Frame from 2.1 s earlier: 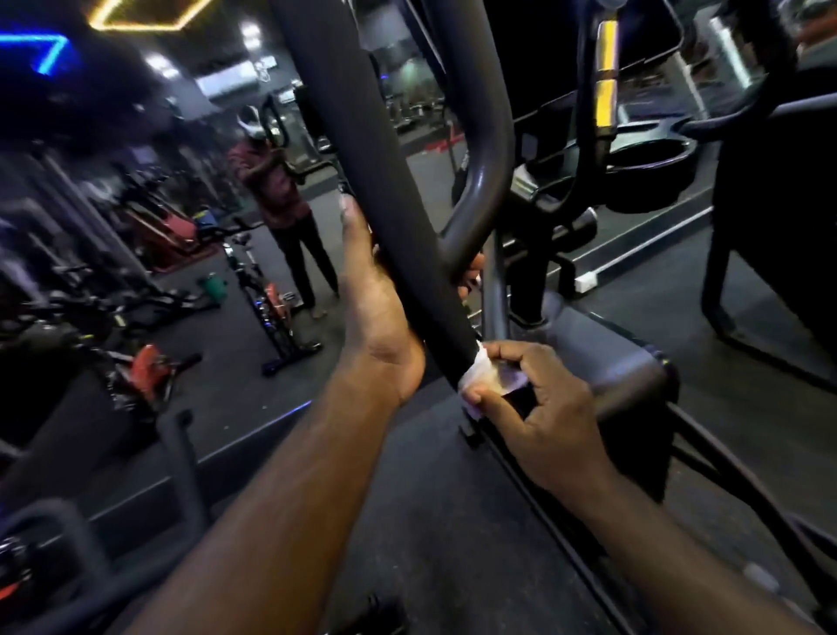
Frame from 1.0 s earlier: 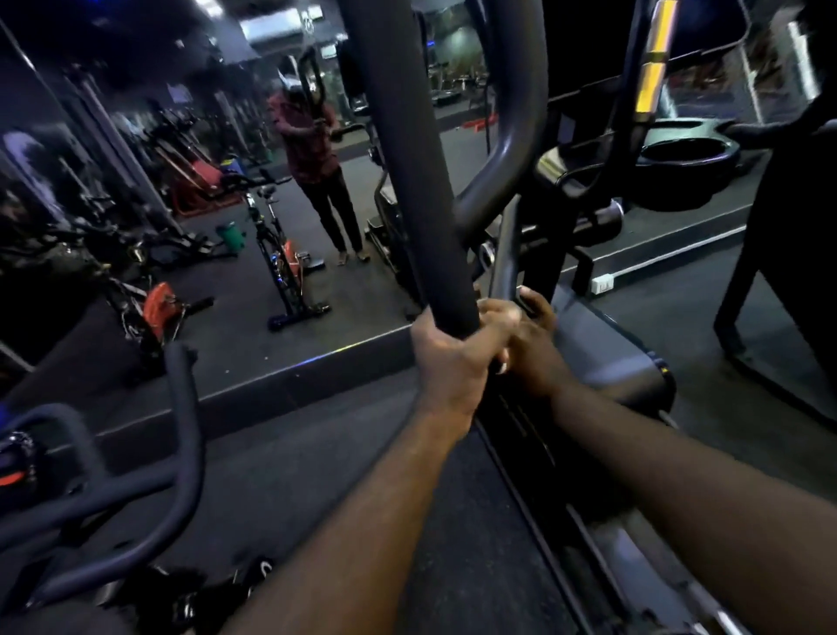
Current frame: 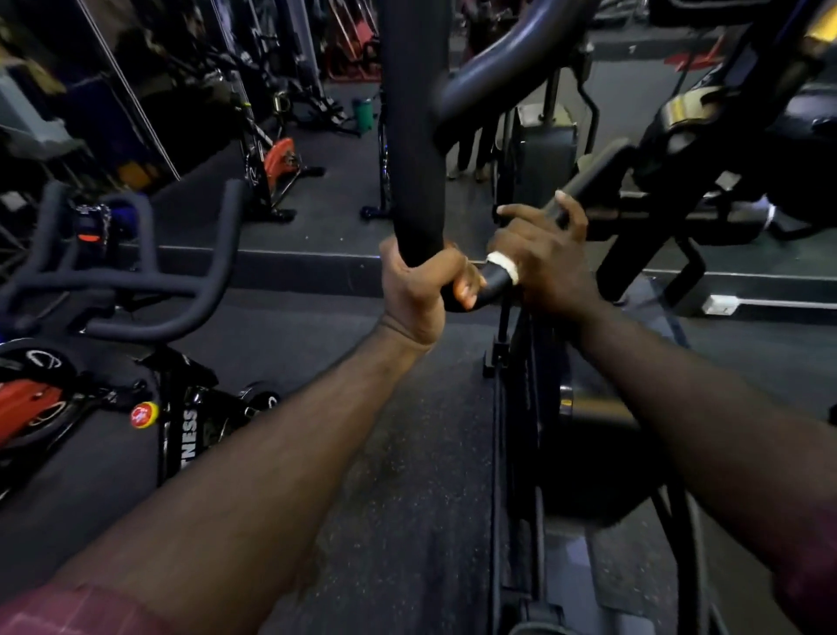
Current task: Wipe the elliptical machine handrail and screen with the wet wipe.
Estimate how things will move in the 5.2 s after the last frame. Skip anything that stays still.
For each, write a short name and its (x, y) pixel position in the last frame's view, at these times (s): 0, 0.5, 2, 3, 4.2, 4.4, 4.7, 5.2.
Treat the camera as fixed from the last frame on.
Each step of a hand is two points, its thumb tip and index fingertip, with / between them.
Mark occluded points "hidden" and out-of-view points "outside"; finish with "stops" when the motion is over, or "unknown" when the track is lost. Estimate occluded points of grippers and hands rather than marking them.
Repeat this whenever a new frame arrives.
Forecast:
white wet wipe: (504, 266) (563, 193) (666, 177) outside outside outside outside outside
left hand: (464, 266)/(463, 276) (461, 268)/(459, 275) (621, 35)/outside outside outside outside outside outside
right hand: (499, 258)/(499, 255) (555, 210)/(557, 204) (657, 154)/(620, 169) outside outside outside outside outside

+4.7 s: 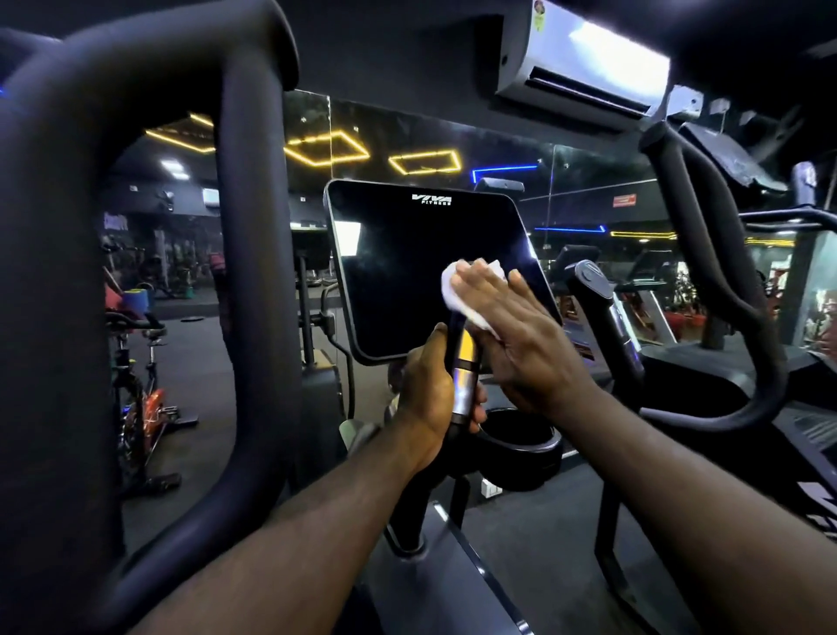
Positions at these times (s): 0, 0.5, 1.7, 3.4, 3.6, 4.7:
white wet wipe: (463, 288) (510, 268) (449, 295) (432, 372) (421, 397) (466, 319)
left hand: (446, 324)/(482, 370) (445, 324)/(478, 370) (413, 325)/(438, 353) (434, 408)/(441, 417) (430, 416)/(439, 431) (431, 418)/(443, 429)
right hand: (478, 314)/(463, 271) (521, 275)/(519, 242) (506, 296)/(451, 297) (444, 360)/(442, 351) (435, 390)/(432, 378) (477, 291)/(443, 313)

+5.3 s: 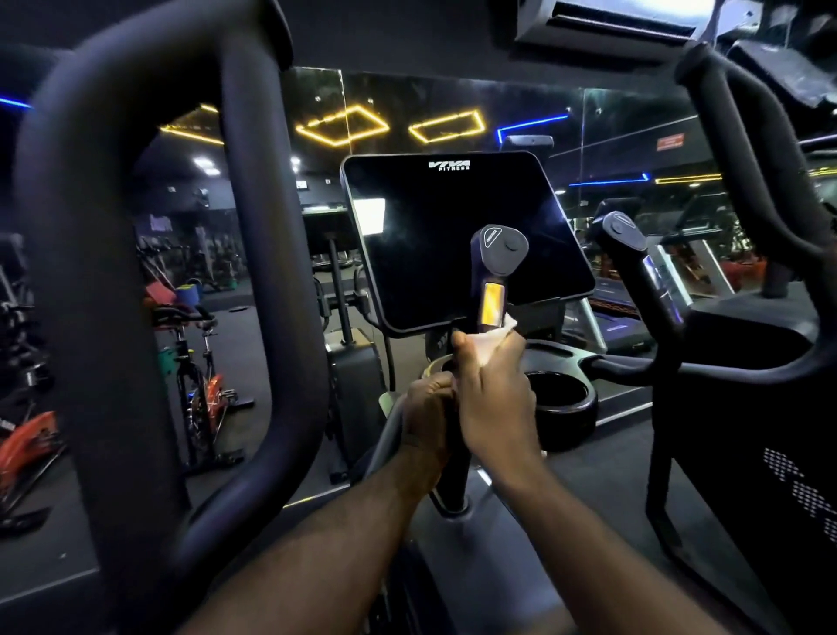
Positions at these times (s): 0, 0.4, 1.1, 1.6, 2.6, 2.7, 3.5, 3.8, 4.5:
white wet wipe: (492, 340) (462, 292) (491, 367) (469, 406) (484, 381) (479, 391) (463, 453) (475, 435) (517, 346)
left hand: (462, 387)/(473, 402) (432, 387)/(438, 379) (508, 271)/(486, 284) (514, 326)/(494, 334) (524, 324)/(502, 341) (523, 322)/(501, 335) (519, 327)/(504, 330) (524, 326)/(507, 332) (514, 336)/(495, 343)
right hand: (452, 330)/(482, 337) (457, 330)/(475, 261) (444, 368)/(460, 359) (427, 396)/(449, 398) (459, 397)/(447, 395) (436, 397)/(437, 406) (440, 437)/(421, 444) (459, 441)/(443, 450) (511, 358)/(530, 348)

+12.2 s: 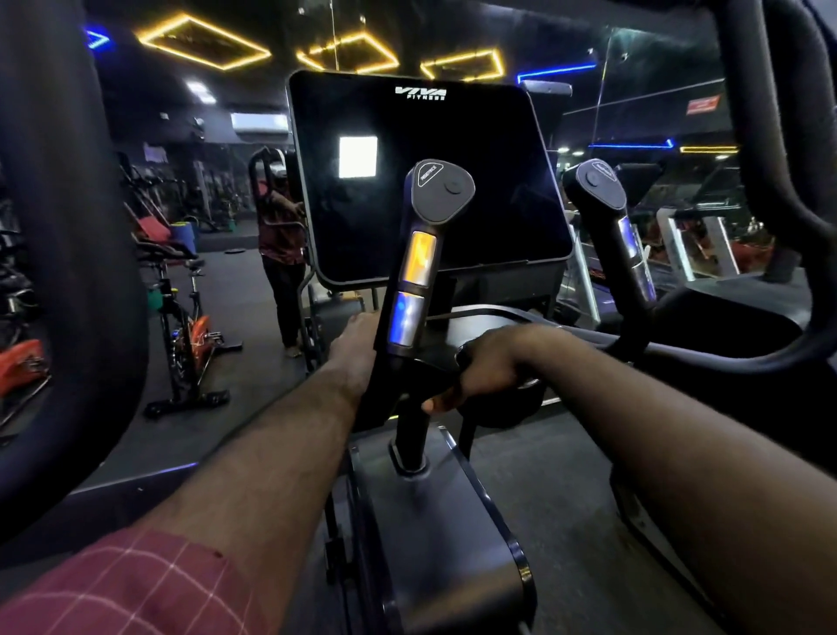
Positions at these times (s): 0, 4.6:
white wet wipe: (463, 356) (471, 269)
right hand: (424, 404)/(471, 403) (478, 280)/(478, 269)

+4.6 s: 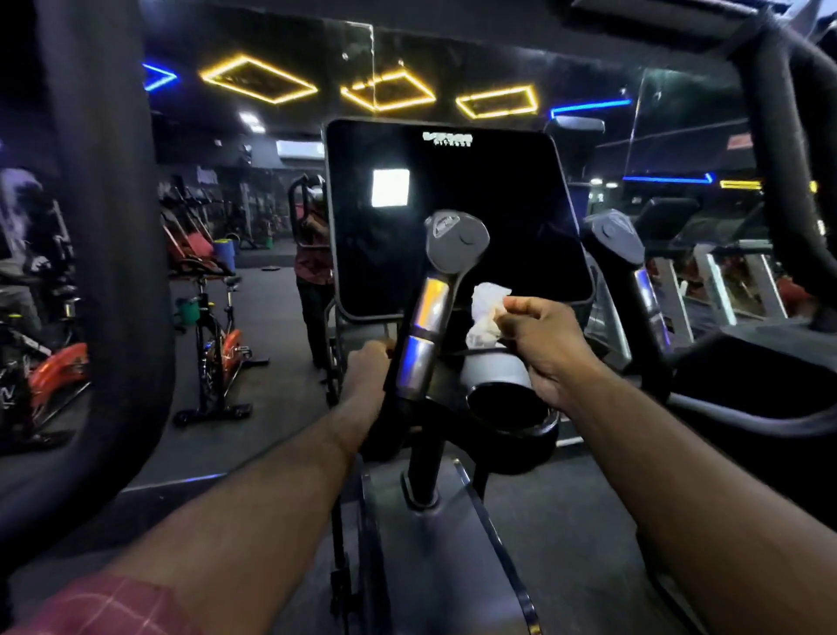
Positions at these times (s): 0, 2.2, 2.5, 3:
white wet wipe: (488, 314) hidden (356, 218) (330, 185)
left hand: (405, 354)/(408, 363) (330, 231)/(360, 248) (320, 228)/(346, 254) (321, 234)/(334, 250)

